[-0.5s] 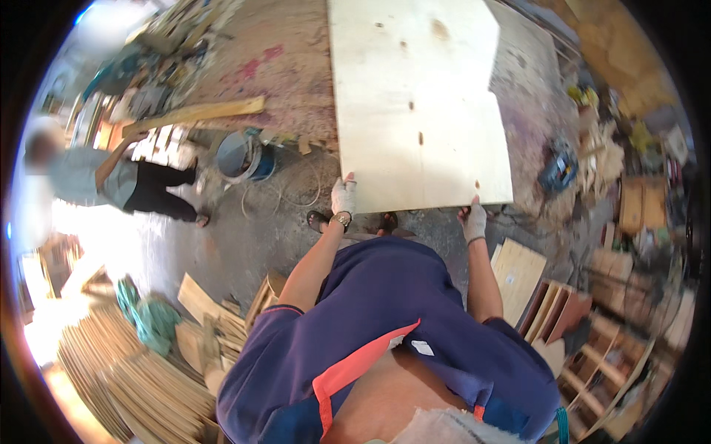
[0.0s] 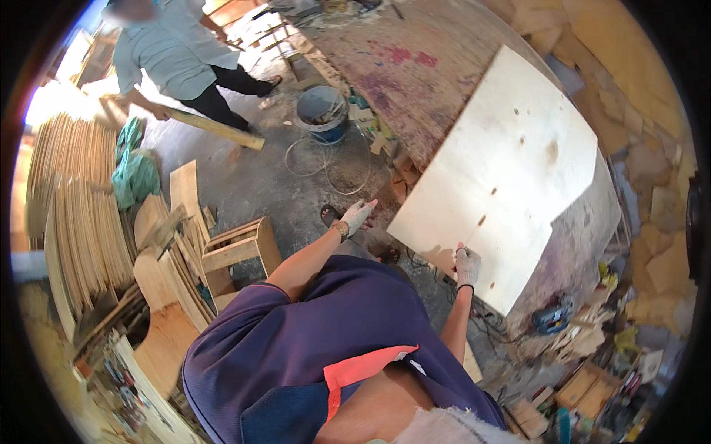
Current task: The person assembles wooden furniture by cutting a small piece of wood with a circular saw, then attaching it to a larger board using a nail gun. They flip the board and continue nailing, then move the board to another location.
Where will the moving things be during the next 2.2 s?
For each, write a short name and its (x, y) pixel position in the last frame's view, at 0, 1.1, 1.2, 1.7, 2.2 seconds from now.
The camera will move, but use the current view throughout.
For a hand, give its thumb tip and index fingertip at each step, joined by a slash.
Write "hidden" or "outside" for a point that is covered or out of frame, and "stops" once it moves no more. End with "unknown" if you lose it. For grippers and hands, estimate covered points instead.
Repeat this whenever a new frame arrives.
large pale plywood board: (505, 183) (511, 147) (510, 144) (507, 92) hidden
left hand: (373, 199)/(369, 207) (295, 248)/(299, 253) (296, 254)/(299, 259) (318, 233)/(323, 239) (314, 210)/(321, 216)
right hand: (461, 242)/(456, 257) (460, 170)/(472, 164) (459, 172)/(473, 164) (451, 133)/(460, 126) (324, 68)/(325, 70)

